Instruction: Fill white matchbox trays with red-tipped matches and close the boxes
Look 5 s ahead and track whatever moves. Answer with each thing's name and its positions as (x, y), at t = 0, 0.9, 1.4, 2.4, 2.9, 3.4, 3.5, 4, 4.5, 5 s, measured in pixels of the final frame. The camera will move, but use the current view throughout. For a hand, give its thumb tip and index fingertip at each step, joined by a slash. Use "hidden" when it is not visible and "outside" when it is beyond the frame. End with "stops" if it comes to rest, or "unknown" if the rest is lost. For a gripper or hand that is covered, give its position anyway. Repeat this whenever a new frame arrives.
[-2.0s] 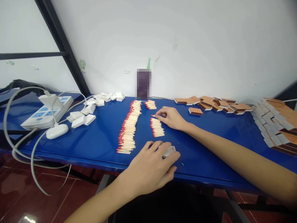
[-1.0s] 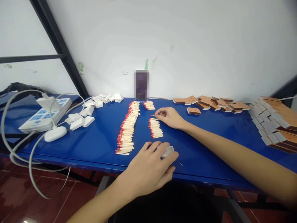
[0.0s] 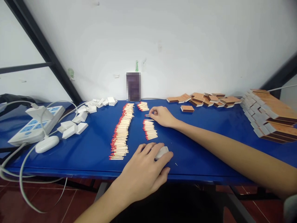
left hand: (168, 167)/(173, 156) (166, 167)/(169, 146) (167, 167)/(166, 146) (166, 169)/(164, 144) (167, 168)/(164, 144) (167, 168)/(166, 144) (167, 168)/(166, 143) (167, 168)/(165, 145) (167, 168)/(164, 145) (166, 167)/(164, 147)
right hand: (150, 115)/(149, 117) (148, 117)/(144, 120) (151, 115)/(146, 118) (151, 126)/(145, 126) (154, 134)/(146, 130) (159, 138)/(148, 134) (159, 138)/(148, 135) (162, 133)/(148, 133) (159, 131)/(149, 134) (158, 136)/(148, 132)

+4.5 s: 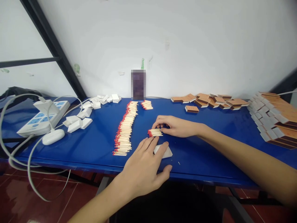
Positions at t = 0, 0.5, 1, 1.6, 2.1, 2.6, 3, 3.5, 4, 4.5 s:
left hand: (169, 166)/(168, 144) (169, 165)/(168, 146) (163, 161)/(158, 149) (158, 156)/(154, 144) (160, 157)/(156, 141) (161, 156)/(155, 136) (160, 155)/(155, 136) (160, 156)/(155, 137) (159, 155)/(156, 141) (159, 154)/(156, 146)
right hand: (163, 129)/(152, 132) (162, 134)/(151, 130) (155, 138)/(152, 131) (157, 136)/(153, 132) stops

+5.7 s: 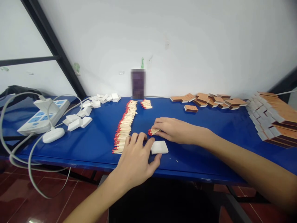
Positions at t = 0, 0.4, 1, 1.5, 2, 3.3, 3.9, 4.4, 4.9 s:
small bunch of red-tipped matches: (155, 131) (155, 132) (154, 132) (155, 131) (155, 142) (158, 145) stops
left hand: (157, 152)/(155, 141) (158, 152)/(155, 139) (156, 151)/(154, 140) (155, 150)/(152, 142) (156, 150)/(151, 139) (153, 149)/(153, 150) (154, 149)/(154, 149) (155, 150)/(157, 145) (155, 151)/(157, 146)
right hand: (155, 133)/(153, 134) (157, 134)/(153, 135) (156, 133)/(153, 135) (157, 131)/(154, 133) (157, 144)/(155, 147) (164, 147)/(159, 153) (167, 142)/(163, 145) (166, 144)/(163, 147) (162, 148)/(161, 148)

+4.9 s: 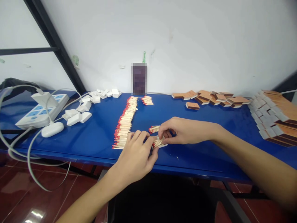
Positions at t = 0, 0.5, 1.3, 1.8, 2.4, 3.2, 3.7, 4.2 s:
right hand: (162, 144)/(162, 145) (163, 143)/(163, 146) (161, 144)/(162, 148) (160, 144)/(165, 146) (164, 144)/(168, 148) (160, 146)/(169, 151) (162, 147)/(165, 149) (163, 143)/(169, 148)

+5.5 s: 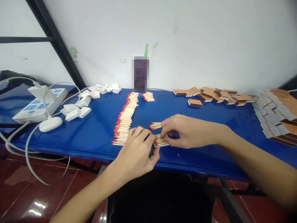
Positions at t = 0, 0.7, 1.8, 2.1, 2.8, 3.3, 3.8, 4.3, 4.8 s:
left hand: (157, 146)/(159, 140) (156, 146)/(157, 143) (156, 146)/(157, 136) (155, 145)/(158, 136) (155, 145)/(158, 139) (156, 145)/(157, 137) (156, 145)/(159, 131) (155, 145)/(159, 130) (157, 145)/(161, 142)
right hand: (167, 140)/(169, 146) (156, 128)/(153, 125) (164, 135)/(165, 137) (163, 139)/(165, 142) (163, 139)/(163, 142) (164, 138)/(168, 143) (163, 133)/(161, 136) (164, 136)/(157, 141) (158, 129)/(159, 127)

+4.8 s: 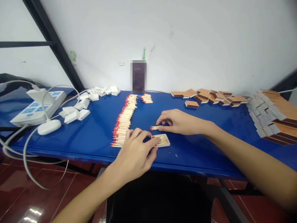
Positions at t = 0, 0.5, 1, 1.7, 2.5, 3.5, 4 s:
left hand: (155, 147)/(160, 143) (155, 146)/(157, 143) (155, 146)/(157, 141) (154, 146)/(156, 135) (155, 146)/(157, 138) (155, 146)/(155, 146) (155, 146)/(156, 140)
right hand: (157, 130)/(157, 128) (159, 130)/(163, 130) (162, 130)/(164, 131) (164, 135)/(166, 136) (165, 140)/(167, 142) (165, 138)/(170, 141) (167, 137)/(169, 142)

